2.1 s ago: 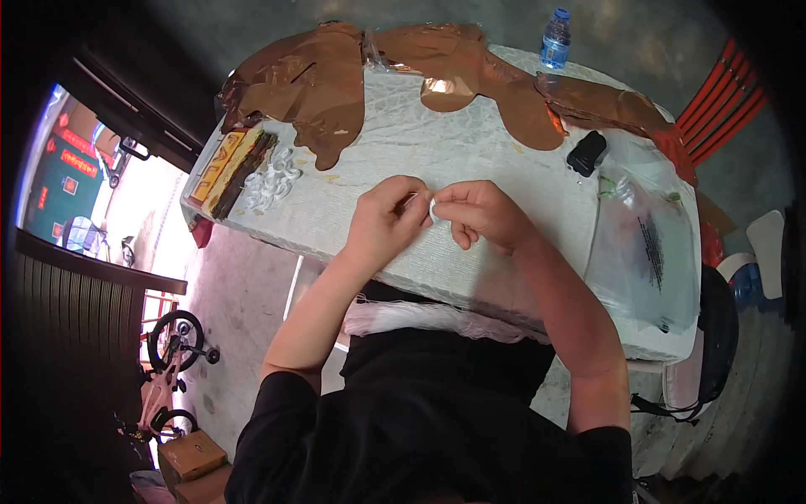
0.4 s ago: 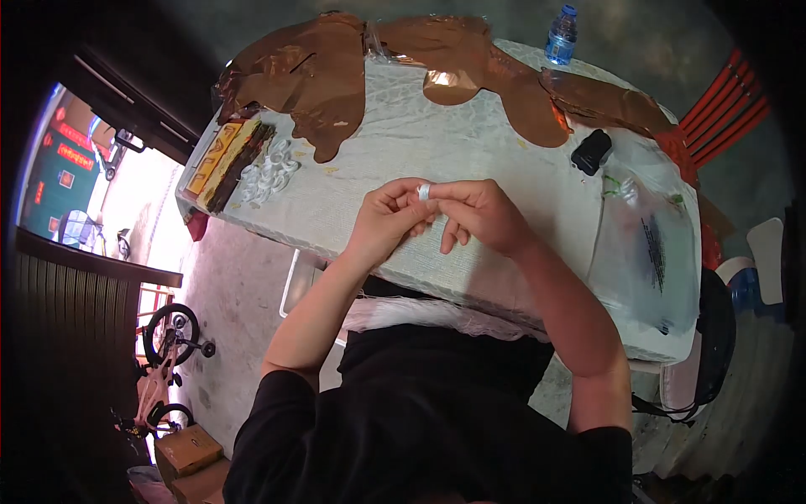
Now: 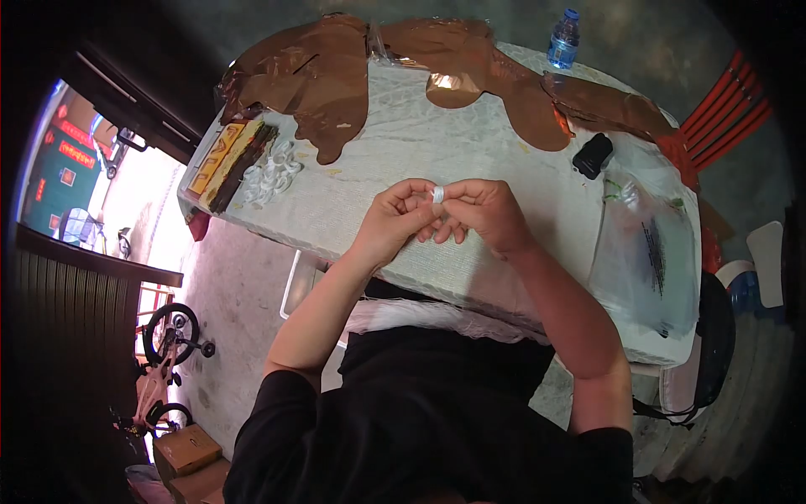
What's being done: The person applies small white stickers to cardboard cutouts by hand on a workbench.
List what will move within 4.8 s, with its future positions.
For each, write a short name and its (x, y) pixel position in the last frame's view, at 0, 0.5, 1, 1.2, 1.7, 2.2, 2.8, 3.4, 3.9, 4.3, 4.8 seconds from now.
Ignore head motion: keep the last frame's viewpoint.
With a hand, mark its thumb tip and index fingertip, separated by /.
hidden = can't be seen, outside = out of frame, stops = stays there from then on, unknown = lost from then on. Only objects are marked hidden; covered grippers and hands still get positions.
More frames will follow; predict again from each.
white ribbon strand: (438, 194) (434, 200) (422, 189) (386, 183) (266, 166) hidden hidden hidden hidden hidden hidden
white ribbon strand: hidden hidden hidden hidden hidden hidden (407, 300) (408, 263) (466, 154) (330, 136) (301, 177)
left hand: (435, 206)/(438, 192) (435, 210)/(437, 196) (413, 187)/(414, 187) (375, 182)/(376, 183) (274, 174)/(268, 166) (368, 291)/(372, 287) (396, 300)/(397, 297) (401, 251)/(402, 251) (370, 207)/(382, 217) (160, 202)/(169, 205) (131, 245)/(133, 241)
right hand: (448, 202)/(433, 202) (447, 204)/(441, 206) (468, 175)/(459, 171) (467, 177)/(459, 175) (456, 188)/(448, 187) (444, 200)/(435, 201) (441, 206)/(432, 207) (425, 276)/(418, 283) (556, 121)/(541, 117) (564, 122)/(549, 115) (548, 134)/(530, 135)

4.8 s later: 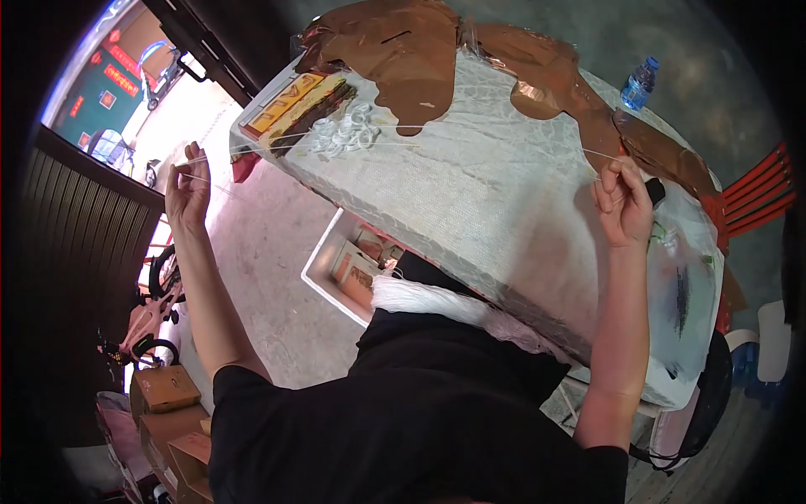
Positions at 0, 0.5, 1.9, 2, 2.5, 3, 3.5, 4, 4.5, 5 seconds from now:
white ribbon strand: (403, 136) (436, 162) (527, 198) (526, 201) (527, 193) (529, 201) (527, 186) (524, 188) (521, 181) (511, 195)
left hand: (174, 164)/(179, 160) (287, 139)/(298, 143) (522, 215)/(517, 216) (522, 224)/(516, 225) (527, 204)/(522, 210) (526, 189)/(521, 202) (522, 208)/(516, 218) (518, 200)/(517, 209) (515, 196)/(530, 203) (516, 199)/(517, 185)
right hand: (628, 166)/(615, 163) (571, 172)/(562, 165) (546, 195)/(533, 205) (543, 191)/(529, 201) (541, 194)/(524, 202) (551, 193)/(535, 214) (554, 181)/(532, 196) (552, 187)/(530, 195) (535, 198)/(519, 185) (523, 213)/(515, 208)

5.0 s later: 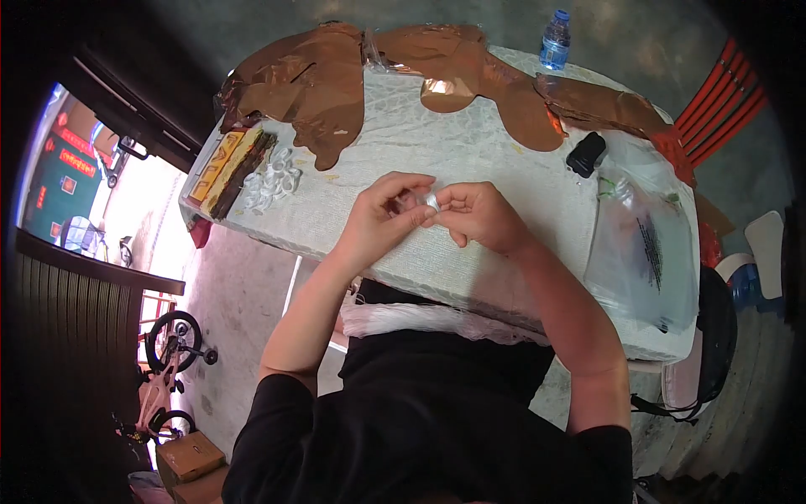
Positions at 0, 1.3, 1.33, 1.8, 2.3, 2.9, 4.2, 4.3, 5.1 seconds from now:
white ribbon strand: (429, 200) (263, 196) (263, 196) hidden hidden hidden hidden hidden hidden
white ribbon strand: hidden hidden hidden hidden hidden (359, 271) (332, 254) (332, 263) (411, 241)
left hand: (426, 205)/(425, 191) (257, 194)/(253, 191) (254, 194)/(251, 191) (351, 287)/(354, 287) (356, 299)/(361, 296) (339, 258)/(337, 255) (164, 258)/(162, 262) (167, 260)/(166, 271) (408, 243)/(409, 228)
right hand: (436, 218)/(430, 214) (439, 204)/(433, 201) (439, 204)/(434, 202) (435, 210)/(429, 209) (430, 217)/(423, 216) (394, 266)/(387, 267) (579, 192)/(572, 205) (546, 215)/(548, 227) (418, 241)/(421, 250)

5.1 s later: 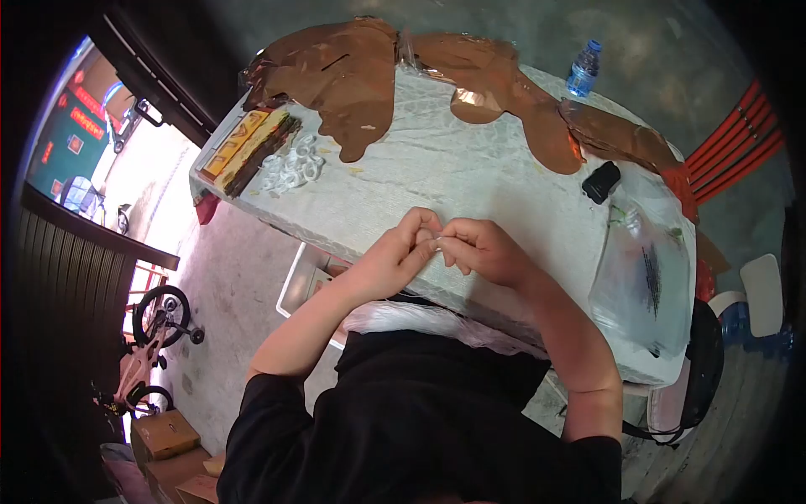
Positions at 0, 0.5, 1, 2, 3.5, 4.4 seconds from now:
white ribbon strand: (436, 243) (466, 225) (463, 220) (465, 227) (463, 205) (459, 221)
left hand: (433, 245)/(435, 231) (463, 244)/(457, 251) (460, 240)/(456, 245) (454, 216)/(454, 230) (456, 218)/(465, 224) (452, 221)/(454, 218)
right hand: (443, 244)/(444, 253) (468, 210)/(458, 217) (469, 216)/(457, 222) (479, 223)/(462, 231) (478, 209)/(459, 204) (461, 230)/(457, 228)

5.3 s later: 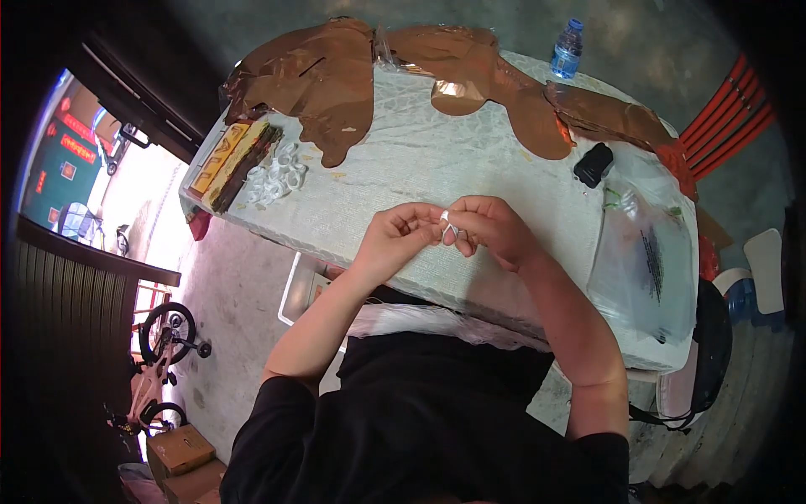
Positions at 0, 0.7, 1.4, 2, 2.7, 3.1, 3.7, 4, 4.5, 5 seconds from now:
white ribbon strand: (447, 223) (430, 212) (254, 193) hidden hidden hidden hidden hidden hidden hidden
white ribbon strand: hidden hidden hidden hidden hidden (384, 301) (388, 287) (443, 256) (375, 146) (336, 267)
left hand: (435, 225)/(442, 215) (417, 214)/(420, 214) (254, 204)/(253, 190) (375, 302)/(376, 297) (375, 292)/(374, 294) (371, 302)/(373, 294) (377, 284)/(376, 281) (433, 269)/(452, 265) (177, 207)/(187, 223) (155, 238)/(155, 237)
right hand: (453, 217)/(448, 229) (478, 184)/(460, 183) (447, 215)/(439, 219) (447, 219)/(438, 223) (436, 243)/(428, 245) (436, 243)/(428, 244) (404, 301)/(394, 296) (454, 171)/(446, 182) (669, 153)/(658, 142) (601, 272)/(596, 279)

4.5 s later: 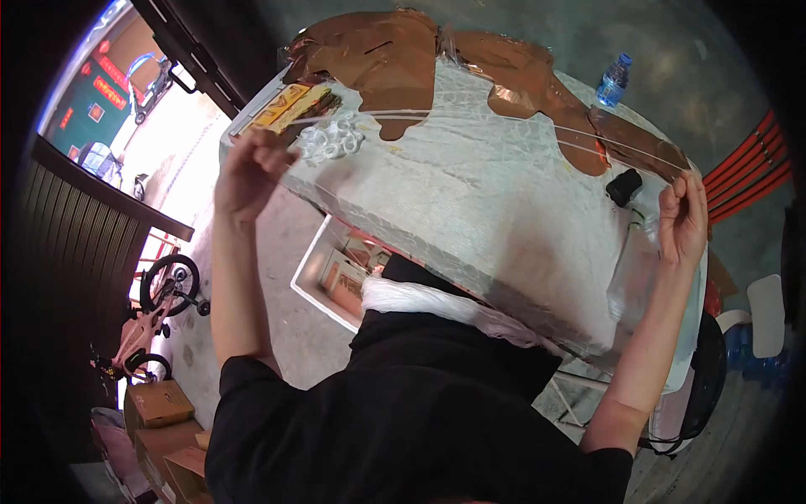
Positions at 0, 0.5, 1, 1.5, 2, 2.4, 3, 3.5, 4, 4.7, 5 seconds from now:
white ribbon strand: (472, 116) (402, 219) (475, 179) (538, 166) (545, 163) (541, 165) (535, 163) (547, 156) (542, 163) (532, 171) (542, 160)
left hand: (248, 131)/(254, 149) (196, 171)/(196, 170) (410, 138)/(426, 143) (541, 149)/(553, 146) (541, 163)/(540, 170) (537, 146)/(535, 162) (529, 140)/(529, 152) (534, 166)/(532, 174) (535, 157)/(533, 167) (529, 160)/(525, 165) (538, 155)/(540, 164)
right hand: (692, 179)/(685, 169) (631, 265)/(624, 272) (546, 174)/(536, 180) (551, 158)/(542, 169) (553, 162)/(544, 165) (549, 166)/(539, 169) (549, 167)/(539, 169) (559, 161)/(544, 159) (547, 168)/(536, 169) (532, 176)/(529, 179) (547, 166)/(538, 170)

